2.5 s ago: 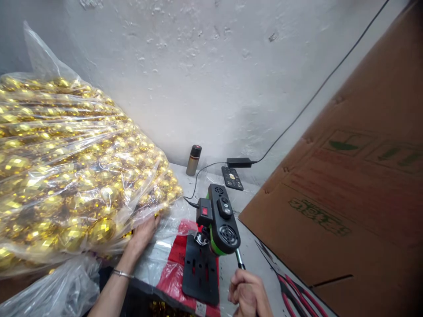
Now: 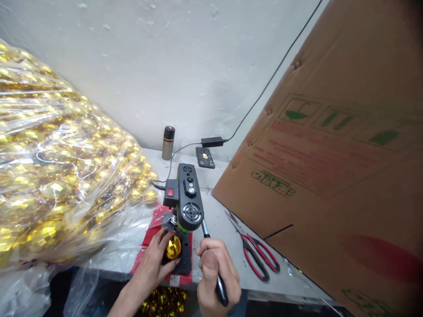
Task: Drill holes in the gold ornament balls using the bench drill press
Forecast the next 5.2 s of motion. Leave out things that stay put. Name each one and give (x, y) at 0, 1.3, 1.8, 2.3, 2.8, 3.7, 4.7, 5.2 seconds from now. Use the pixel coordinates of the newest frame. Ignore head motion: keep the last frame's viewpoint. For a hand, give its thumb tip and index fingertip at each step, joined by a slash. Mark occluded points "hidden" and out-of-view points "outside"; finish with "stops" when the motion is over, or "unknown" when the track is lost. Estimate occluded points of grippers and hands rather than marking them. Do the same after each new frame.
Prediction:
left hand: (173, 254)/(174, 233) (177, 249)/(178, 231) (180, 249)/(179, 235) (180, 250)/(180, 236) (180, 251)/(181, 234) (180, 251)/(181, 235) (181, 265)/(178, 237) (142, 211)/(147, 202)
right hand: (207, 252)/(197, 271) (208, 251)/(197, 271) (207, 258)/(193, 272) (208, 260)/(193, 276) (208, 263)/(195, 275) (207, 265)/(194, 277) unknown

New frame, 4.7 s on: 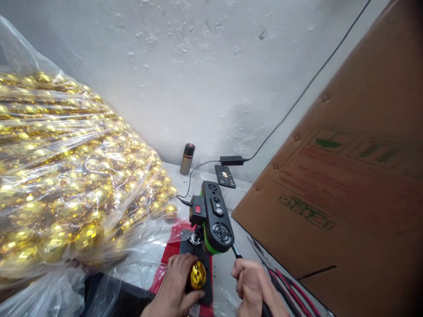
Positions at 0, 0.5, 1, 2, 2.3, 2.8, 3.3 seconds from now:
gold faceted ornament ball: (171, 211) (171, 211) (172, 217) (195, 264) (198, 264) stops
left hand: (200, 293)/(197, 259) (161, 224)/(166, 216) (176, 216)/(175, 218) (194, 271)/(193, 249) (197, 274)/(196, 254) stops

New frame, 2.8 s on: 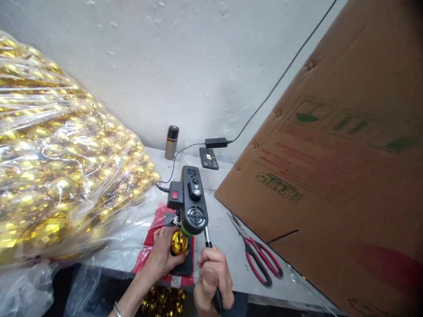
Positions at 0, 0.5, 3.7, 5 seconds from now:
gold faceted ornament ball: hidden hidden (150, 207) (180, 242)
left hand: (182, 250)/(181, 235) (182, 250)/(180, 235) (152, 204)/(151, 200) (183, 250)/(182, 233)
right hand: (208, 268)/(196, 276) (210, 268)/(196, 275) (214, 255)/(200, 276) (217, 252)/(205, 273)

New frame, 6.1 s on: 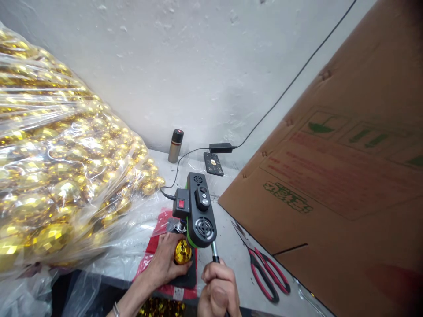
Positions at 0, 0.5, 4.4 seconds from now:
left hand: (184, 262)/(185, 246) (184, 262)/(185, 245) (179, 245)/(174, 235)
right hand: (221, 286)/(203, 293) (219, 284)/(203, 293) (217, 276)/(205, 292)

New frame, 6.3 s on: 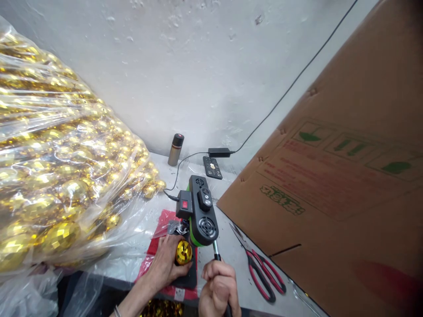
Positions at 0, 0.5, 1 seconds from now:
right hand: (219, 281)/(206, 291) (219, 282)/(207, 289) (209, 285)/(196, 289)

